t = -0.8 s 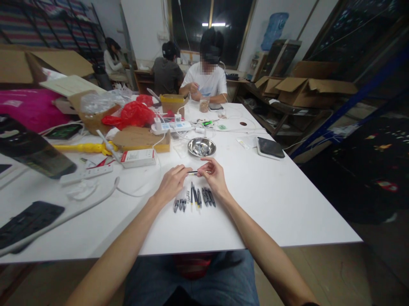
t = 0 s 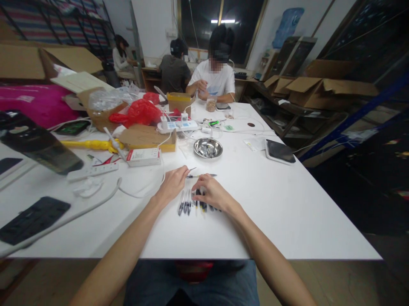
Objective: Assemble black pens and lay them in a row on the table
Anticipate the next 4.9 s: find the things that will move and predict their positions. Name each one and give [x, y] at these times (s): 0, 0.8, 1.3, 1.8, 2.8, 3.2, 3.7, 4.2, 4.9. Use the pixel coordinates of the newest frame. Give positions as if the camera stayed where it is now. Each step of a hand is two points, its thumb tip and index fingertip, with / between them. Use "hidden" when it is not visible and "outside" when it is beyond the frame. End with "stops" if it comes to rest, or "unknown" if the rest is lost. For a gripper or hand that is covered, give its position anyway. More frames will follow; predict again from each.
thin pen ink refill: [190, 170] [190, 172] [191, 174] [191, 175] [191, 176] [191, 176] [193, 176] [196, 176] [198, 177]
left hand: [188, 171]/[188, 176] [189, 174]/[191, 176] [190, 175]/[191, 179] [190, 177]/[191, 180] [191, 177]/[191, 182] [191, 177]/[191, 181] [191, 177]/[192, 181] [193, 177]/[192, 181] [195, 180]/[194, 184]
right hand: [192, 199]/[193, 193] [192, 204]/[193, 196] [194, 201]/[194, 194] [195, 197]/[195, 196] [194, 207]/[196, 201] [193, 206]/[196, 202] [200, 194]/[199, 191] [207, 178]/[204, 177] [205, 178]/[203, 176]

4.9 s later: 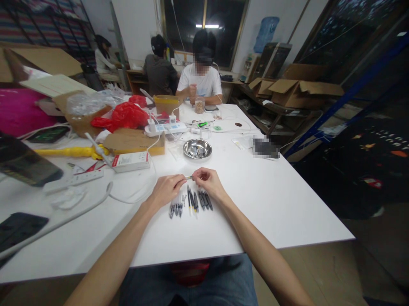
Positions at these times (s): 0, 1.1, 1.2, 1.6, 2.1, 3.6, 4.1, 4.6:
black pen barrel: [209, 201] [209, 201] [209, 201] [209, 201] [209, 201] [221, 173] [197, 175] [196, 176]
right hand: [195, 179]/[193, 177] [191, 179]/[191, 178] [192, 178]/[192, 177] [191, 179]/[191, 178] [189, 178]/[192, 182] [229, 158]/[219, 172] [204, 168]/[199, 175] [203, 168]/[199, 175]

